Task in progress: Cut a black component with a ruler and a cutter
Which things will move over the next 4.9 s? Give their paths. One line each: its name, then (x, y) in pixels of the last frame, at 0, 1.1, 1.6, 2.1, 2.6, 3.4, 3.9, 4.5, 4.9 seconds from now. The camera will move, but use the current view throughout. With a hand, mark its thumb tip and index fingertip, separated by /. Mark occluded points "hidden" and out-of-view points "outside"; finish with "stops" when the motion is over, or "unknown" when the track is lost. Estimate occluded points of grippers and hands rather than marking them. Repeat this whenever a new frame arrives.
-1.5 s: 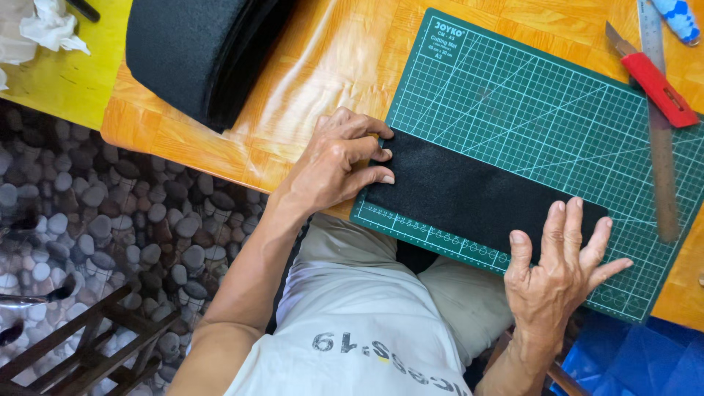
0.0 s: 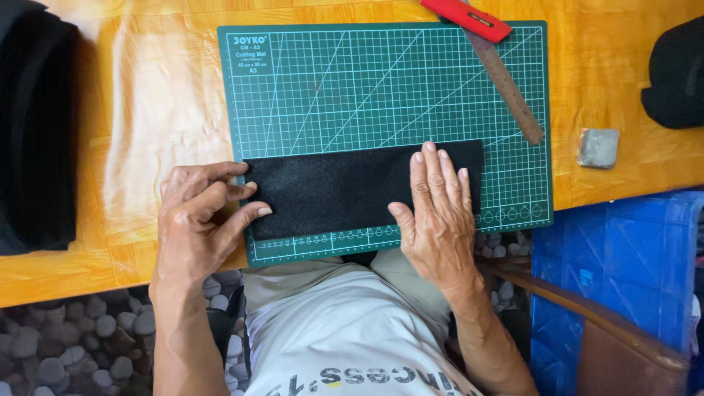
left hand: (267, 207)/(252, 198) (273, 205)/(256, 196) (273, 202)/(261, 189) (265, 203)/(254, 193) (265, 213)/(248, 201) (258, 208)/(245, 205) (253, 210)/(243, 204) (257, 208)/(245, 205) (279, 202)/(261, 184)
right hand: (391, 205)/(414, 156) (414, 198)/(441, 154) (414, 197)/(440, 152) (401, 197)/(426, 153) (404, 202)/(428, 155) (402, 204)/(427, 156) (401, 203)/(425, 157) (402, 203)/(427, 156) (404, 198)/(430, 150)

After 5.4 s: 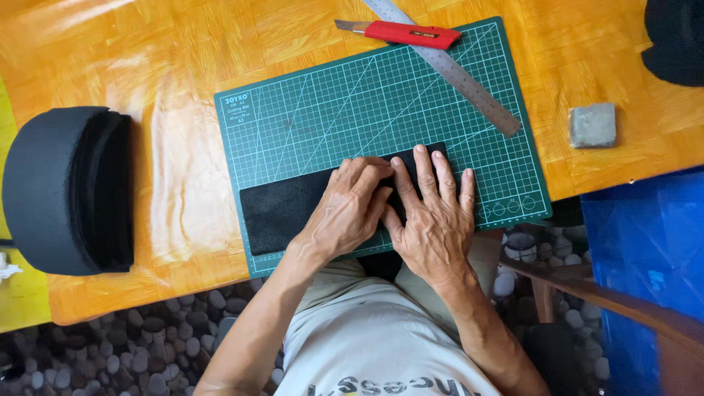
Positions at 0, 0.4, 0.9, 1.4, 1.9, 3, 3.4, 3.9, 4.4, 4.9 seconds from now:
red utility cutter: (403, 33) (403, 33) (389, 31) (464, 8) (505, 49) stops
steel ruler: (449, 68) (449, 68) (449, 68) (449, 68) (426, 56) (405, 143) (390, 163) (392, 169) stops
left hand: (390, 190)/(394, 174) (390, 188)/(397, 167) (393, 193)/(393, 170) (394, 191)/(392, 166) (396, 196)/(393, 171) (380, 186)/(376, 166) (394, 193)/(389, 166) (400, 194)/(390, 158) stops
right hand: (383, 204)/(394, 161) (384, 208)/(399, 160) (404, 62)/(405, 24) (492, 10)/outside (466, 103)/(476, 84) (438, 236)/(437, 208) (404, 269)/(414, 226) (402, 207)/(400, 180) stops

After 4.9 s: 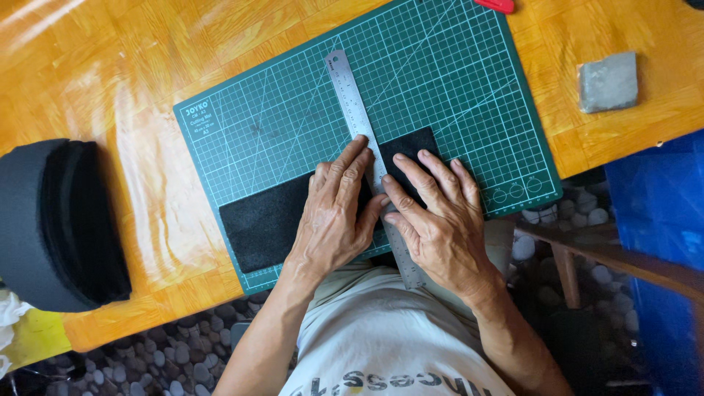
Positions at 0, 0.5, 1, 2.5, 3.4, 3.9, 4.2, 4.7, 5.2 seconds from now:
left hand: (382, 194)/(370, 154) (383, 196)/(370, 156) (387, 197)/(371, 156) (391, 199)/(372, 155) (389, 200)/(372, 155) (389, 199)/(373, 156) (387, 199)/(373, 157) (391, 209)/(375, 179) (390, 223)/(376, 168)
right hand: (388, 212)/(383, 180) (388, 213)/(384, 183) (409, 242)/(416, 206) (412, 270)/(417, 245) (412, 270)/(418, 245) (411, 270)/(418, 245) (410, 273)/(416, 247) (415, 262)/(420, 239) (409, 179)/(394, 162)

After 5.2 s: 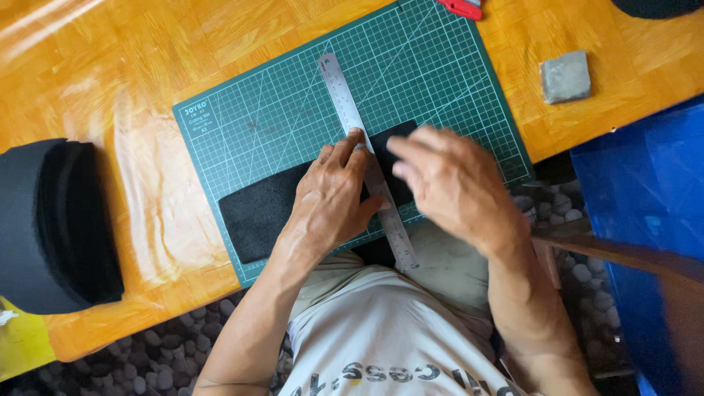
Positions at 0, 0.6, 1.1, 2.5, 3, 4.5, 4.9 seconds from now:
red utility cutter: (459, 7) (481, 67) (502, 124) (495, 166) (600, 140) (440, 205) (409, 193)
right hand: (398, 160)/(383, 147) (460, 0)/outside (508, 98)/(487, 85) (489, 167)/(486, 126) (616, 121)/(607, 70) (411, 243)/(439, 181) (404, 207)/(410, 153)

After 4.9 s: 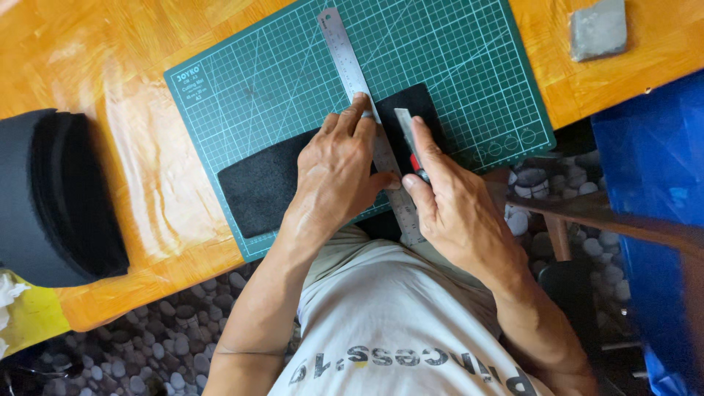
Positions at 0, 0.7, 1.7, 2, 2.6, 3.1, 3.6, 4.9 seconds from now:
red utility cutter: (417, 163) (386, 130) (377, 118) (378, 125) hidden hidden hidden hidden
left hand: (391, 185)/(371, 127) (381, 178)/(369, 132) (378, 178)/(370, 131) (382, 184)/(371, 131) (387, 183)/(371, 135) (389, 179)/(373, 126) (391, 182)/(373, 123) (393, 184)/(371, 132)
right hand: (411, 179)/(419, 120) (390, 166)/(385, 109) (393, 173)/(378, 118) (396, 185)/(383, 130) (405, 206)/(391, 151) (415, 229)/(402, 167) (418, 241)/(409, 181) (418, 254)/(414, 196)

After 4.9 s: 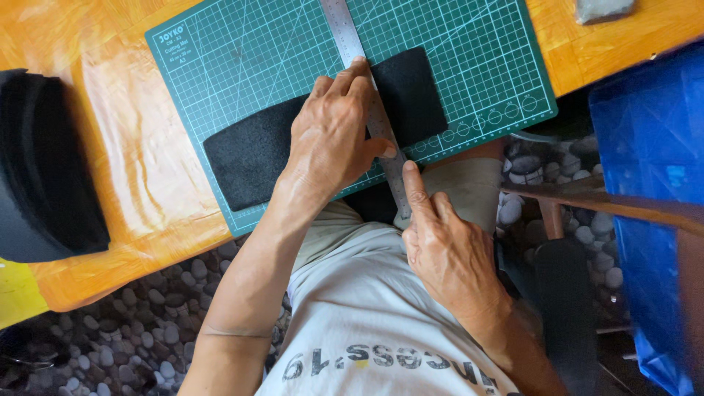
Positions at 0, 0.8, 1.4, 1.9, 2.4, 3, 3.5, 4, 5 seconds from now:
red utility cutter: hidden (388, 98) (374, 78) (377, 89) (389, 126) (401, 146) (406, 164) (401, 119) (371, 73)
steel ruler: (372, 95) (369, 94) (369, 95) (370, 93) (371, 95) (371, 95) (372, 96) (374, 96) (367, 78)
left hand: (388, 155)/(365, 98) (382, 152)/(364, 97) (373, 147)/(364, 95) (375, 148)/(364, 98) (389, 154)/(367, 99) (392, 155)/(366, 98) (387, 154)/(364, 99) (386, 152)/(364, 90) (375, 148)/(366, 95)
right hand: (413, 227)/(410, 164) (389, 124)/(395, 73) (386, 132)/(385, 80) (395, 151)/(390, 97) (401, 180)/(399, 128) (411, 204)/(407, 153) (416, 225)/(414, 169) (403, 147)/(404, 80) (384, 133)/(380, 75)

